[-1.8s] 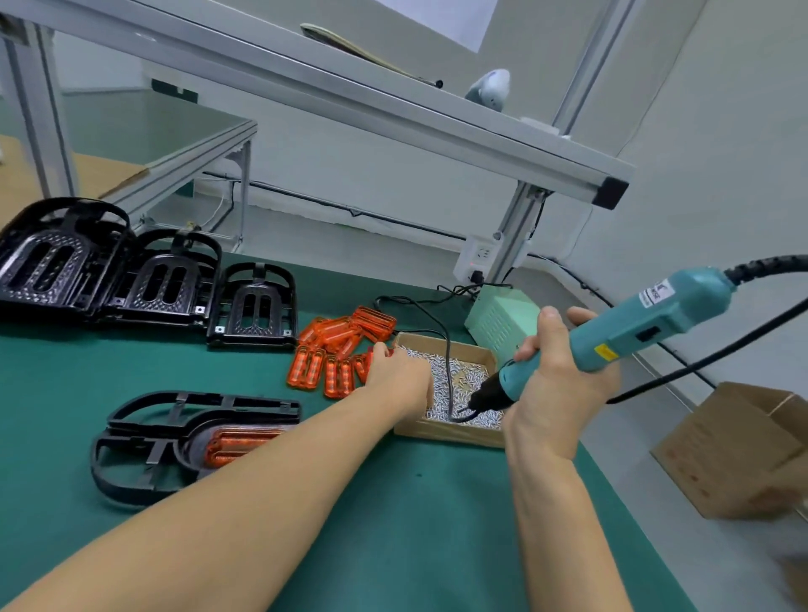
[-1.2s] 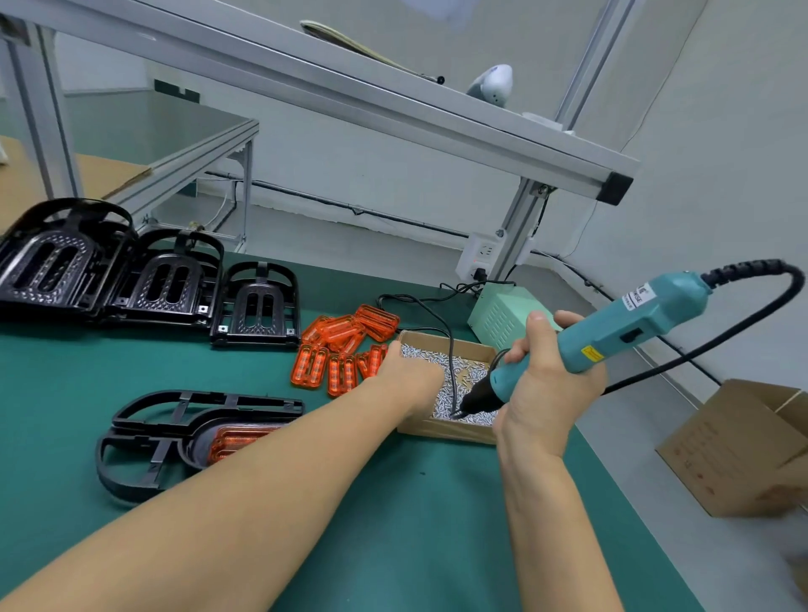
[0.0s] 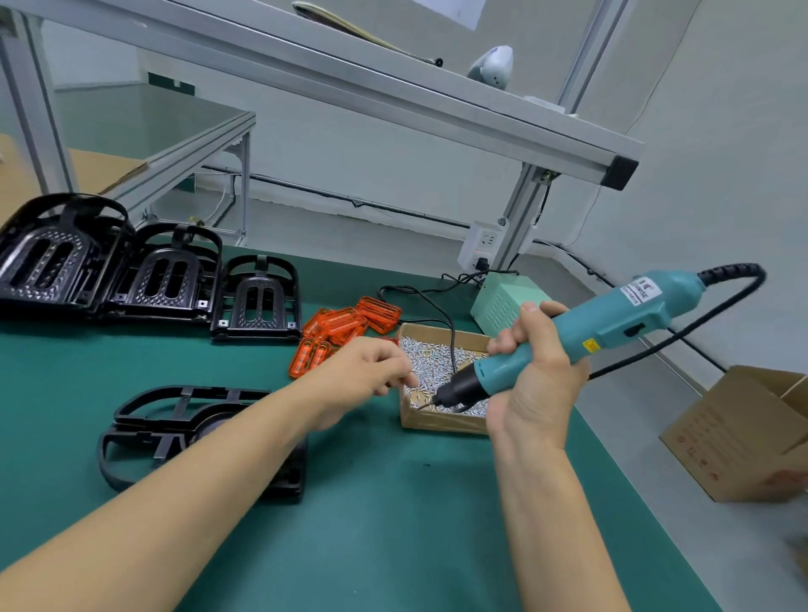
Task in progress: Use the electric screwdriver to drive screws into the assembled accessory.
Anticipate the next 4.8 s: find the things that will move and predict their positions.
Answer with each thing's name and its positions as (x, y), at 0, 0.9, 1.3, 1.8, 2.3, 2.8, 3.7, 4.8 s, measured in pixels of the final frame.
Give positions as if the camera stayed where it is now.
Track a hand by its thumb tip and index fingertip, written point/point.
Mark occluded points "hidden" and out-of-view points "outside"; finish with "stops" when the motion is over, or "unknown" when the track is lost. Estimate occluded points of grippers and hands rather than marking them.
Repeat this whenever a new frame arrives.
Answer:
teal electric screwdriver: (576, 338) (497, 316) (494, 313) (487, 310) (485, 310) (473, 323) (334, 314) (265, 296)
black base with fitted orange reflector: (196, 432) (196, 432) (196, 432) (196, 432) (196, 432) (196, 432) (190, 452) (193, 454)
small silver screw: (413, 382) (309, 386) (308, 387) (302, 391) (298, 391) (295, 388) (199, 432) hidden
left hand: (412, 368)/(414, 384) (309, 400)/(299, 384) (309, 404)/(293, 391) (311, 404)/(284, 388) (299, 399)/(283, 388) (292, 397)/(285, 381) (215, 501)/(215, 383) (220, 507)/(229, 389)
right hand: (517, 306)/(537, 314) (456, 272)/(473, 282) (449, 273)/(470, 279) (441, 273)/(462, 277) (433, 278)/(453, 278) (431, 286)/(450, 291) (274, 304)/(294, 294) (202, 306)/(213, 288)

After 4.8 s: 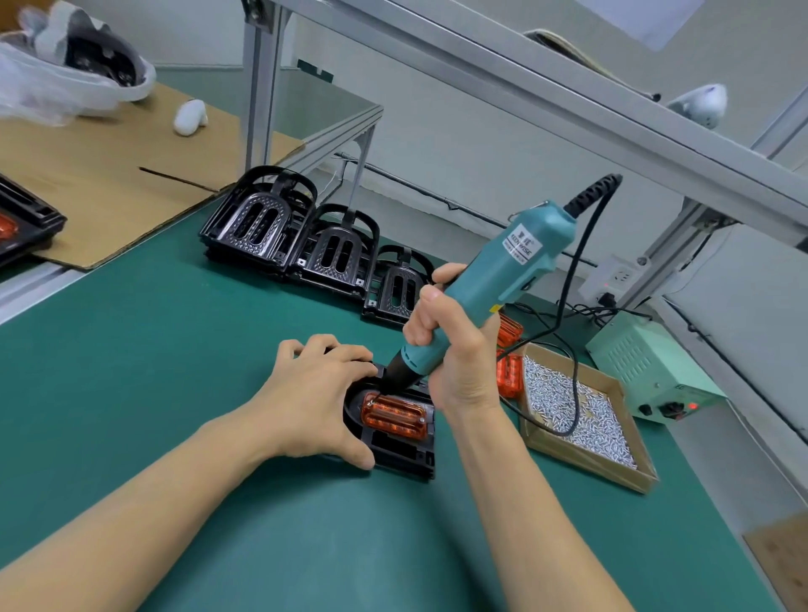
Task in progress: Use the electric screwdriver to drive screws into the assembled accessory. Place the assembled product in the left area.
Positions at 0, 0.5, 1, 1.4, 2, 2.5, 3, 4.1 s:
teal electric screwdriver: (473, 297) (439, 274) (460, 287) (462, 294) (522, 300) (716, 337) (589, 464) (587, 479)
black base with fitted orange reflector: (364, 415) (363, 413) (363, 413) (364, 415) (367, 414) (363, 410) (367, 410) (393, 407)
left hand: (378, 468)/(386, 365) (378, 469)/(382, 373) (378, 469)/(383, 365) (377, 470)/(381, 366) (377, 469)/(383, 364) (373, 403)/(330, 326) (345, 386)/(317, 328) (358, 374)/(357, 335)
right hand: (416, 293)/(432, 280) (382, 282)/(392, 266) (398, 286)/(418, 285) (392, 302)/(413, 301) (465, 273)/(480, 266) (692, 286)/(699, 310) (546, 457)/(570, 447) (504, 434)/(514, 392)

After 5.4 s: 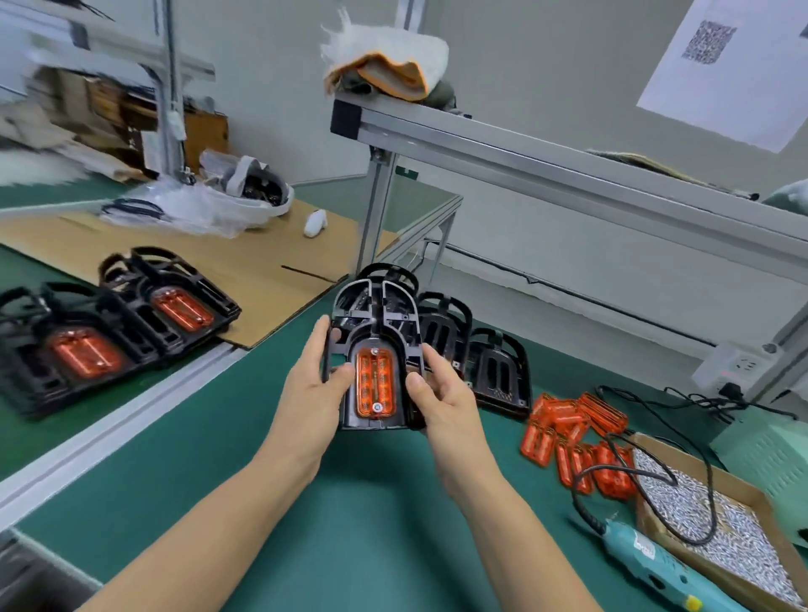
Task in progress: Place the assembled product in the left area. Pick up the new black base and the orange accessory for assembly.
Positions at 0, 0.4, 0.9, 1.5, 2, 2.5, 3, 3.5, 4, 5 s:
black base with fitted orange reflector: (376, 357) (245, 331) (90, 316) (76, 337) (99, 327) (74, 329) (86, 332) stops
black plastic base: (386, 275) (386, 275) (386, 275) (386, 275) (386, 275) (386, 275) (386, 275) (386, 275) (382, 307) (525, 396)
left hand: (347, 361)/(327, 307) (203, 330)/(177, 282) (25, 317)/outside (17, 351)/outside (48, 341)/(2, 317) (141, 312)/(98, 266) (314, 333)/(302, 296) (353, 316)/(337, 292) (353, 316)/(344, 292) (454, 391)/(464, 393)
right hand: (409, 376)/(418, 340) (274, 335)/(272, 303) (132, 334)/(129, 301) (112, 364)/(103, 313) (137, 357)/(129, 297) (197, 334)/(199, 297) (353, 345)/(364, 313) (373, 343)/(387, 316) (396, 333)/(411, 313) (529, 405)/(532, 369)

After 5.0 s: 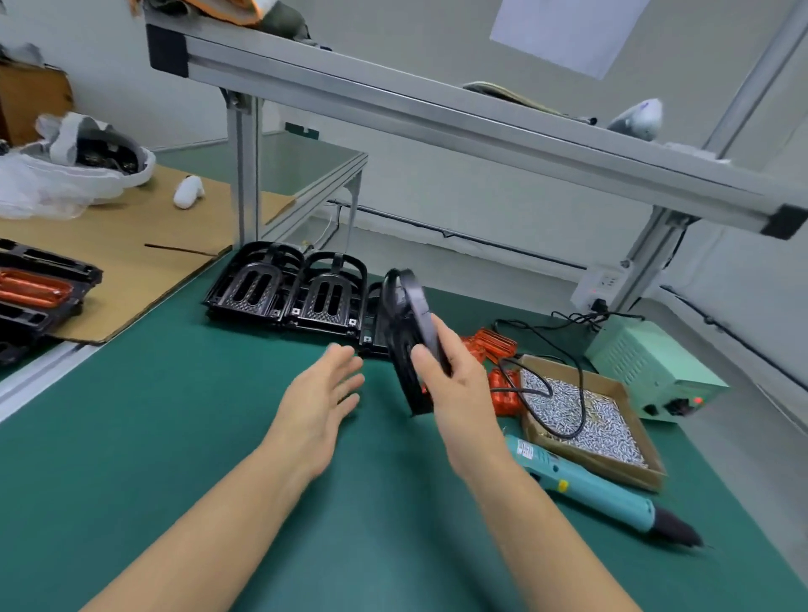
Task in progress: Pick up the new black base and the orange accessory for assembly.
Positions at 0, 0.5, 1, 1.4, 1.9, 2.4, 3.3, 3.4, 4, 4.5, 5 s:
teal electric screwdriver: (583, 487) (583, 487) (583, 487) (583, 487) (583, 487) (584, 490) (754, 387) (730, 398) (594, 454) (564, 419) (507, 400)
black plastic base: (412, 341) (389, 430) (387, 447) (393, 456) (402, 458) stops
orange reflector accessory: hidden hidden (439, 384) (439, 384) (439, 384) (439, 384) (439, 384) (440, 384) (449, 388) (458, 393) (456, 397)
left hand: (342, 349)/(357, 349) (333, 408)/(342, 366) (320, 418)/(335, 373) (333, 415)/(345, 382) (385, 391)/(395, 384) (450, 378)/(465, 382) (518, 364)/(528, 370) (486, 354)/(499, 350) (483, 411)/(470, 392) (484, 404)/(475, 411) (471, 412)/(463, 407)
right hand: (412, 348)/(415, 313) (369, 508)/(365, 451) (414, 448)/(402, 428) (565, 393)/(552, 395) (547, 410)/(554, 421) (588, 515)/(577, 463) (685, 361)/(702, 355) (658, 377)/(675, 370) (541, 442)/(567, 445) (509, 404)/(531, 398) (459, 406)/(477, 385)

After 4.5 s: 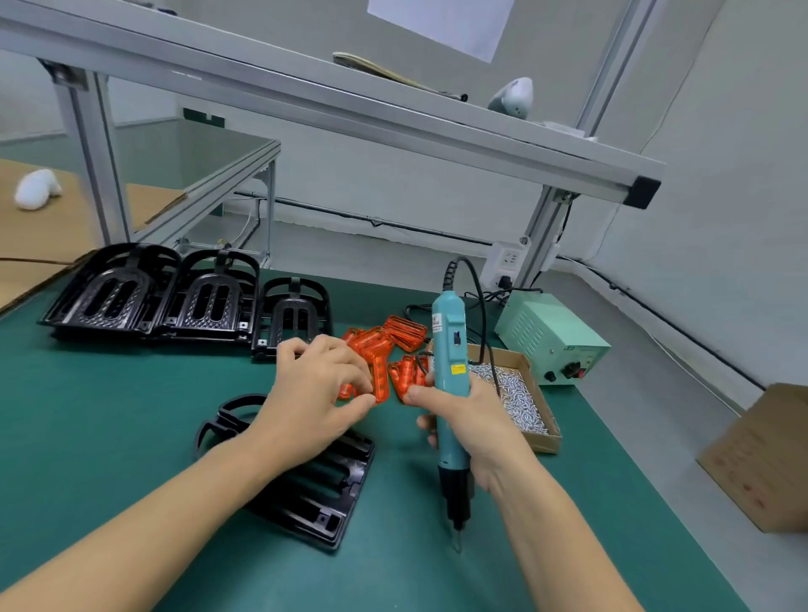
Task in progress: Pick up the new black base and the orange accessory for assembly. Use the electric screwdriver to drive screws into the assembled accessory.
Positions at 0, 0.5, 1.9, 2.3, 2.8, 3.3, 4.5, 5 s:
teal electric screwdriver: (452, 401) (394, 390) (376, 387) (366, 398) (356, 415) (378, 411) (609, 355) (599, 377)
orange reflector accessory: (351, 389) (338, 395) (315, 390) (307, 429) (311, 464) (315, 470) (278, 451) (278, 451)
left hand: (377, 397)/(368, 406) (353, 410)/(348, 405) (301, 386)/(302, 375) (284, 393)/(284, 403) (294, 428)/(305, 420) (310, 451)/(315, 438) (460, 396)/(467, 402) (455, 397)/(461, 405)
right hand: (402, 393)/(424, 384) (350, 403)/(367, 379) (327, 403)/(349, 374) (319, 438)/(338, 400) (323, 464)/(333, 414) (342, 436)/(358, 407) (558, 321)/(575, 327) (552, 345)/(569, 354)

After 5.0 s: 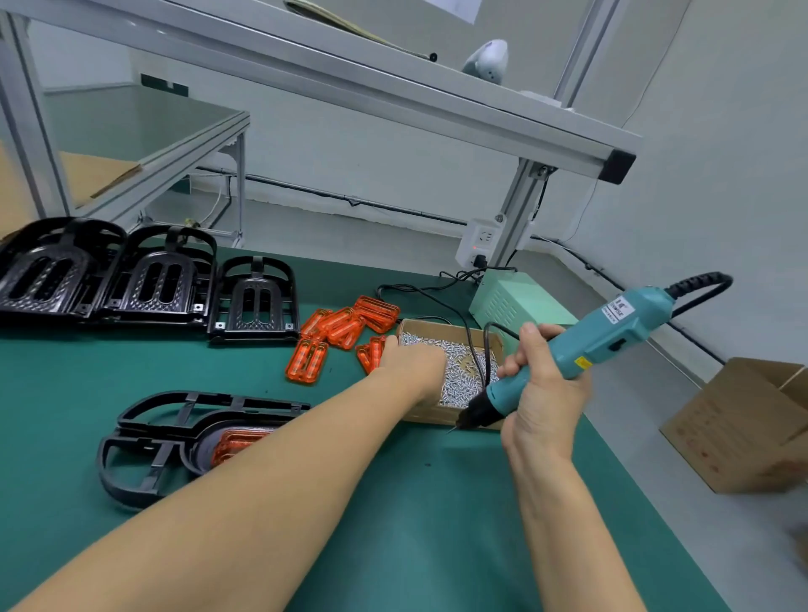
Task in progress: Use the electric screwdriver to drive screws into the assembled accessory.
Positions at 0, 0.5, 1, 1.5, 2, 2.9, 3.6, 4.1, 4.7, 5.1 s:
teal electric screwdriver: (568, 356) (556, 355) (571, 356) (565, 355) (560, 341) (482, 314) (477, 318) (467, 324) (450, 315) (452, 310)
small silver screw: hidden hidden hidden hidden hidden (291, 384) (288, 383) (290, 389) (275, 379) (268, 381)
left hand: (426, 379)/(432, 386) (432, 391)/(426, 389) (446, 390)/(441, 384) (441, 386)/(447, 392) (398, 359)/(406, 347) (287, 401)/(297, 385) (282, 398)/(290, 383) (285, 402)/(292, 390) (271, 400)/(278, 386) (262, 393)/(270, 384)
right hand: (522, 324)/(539, 333) (509, 326)/(527, 332) (520, 330)/(539, 334) (515, 330)/(533, 334) (507, 312)/(525, 315) (443, 264)/(459, 275) (435, 271)/(450, 279) (431, 282)/(445, 286) (408, 276)/(426, 278) (406, 273)/(421, 272)

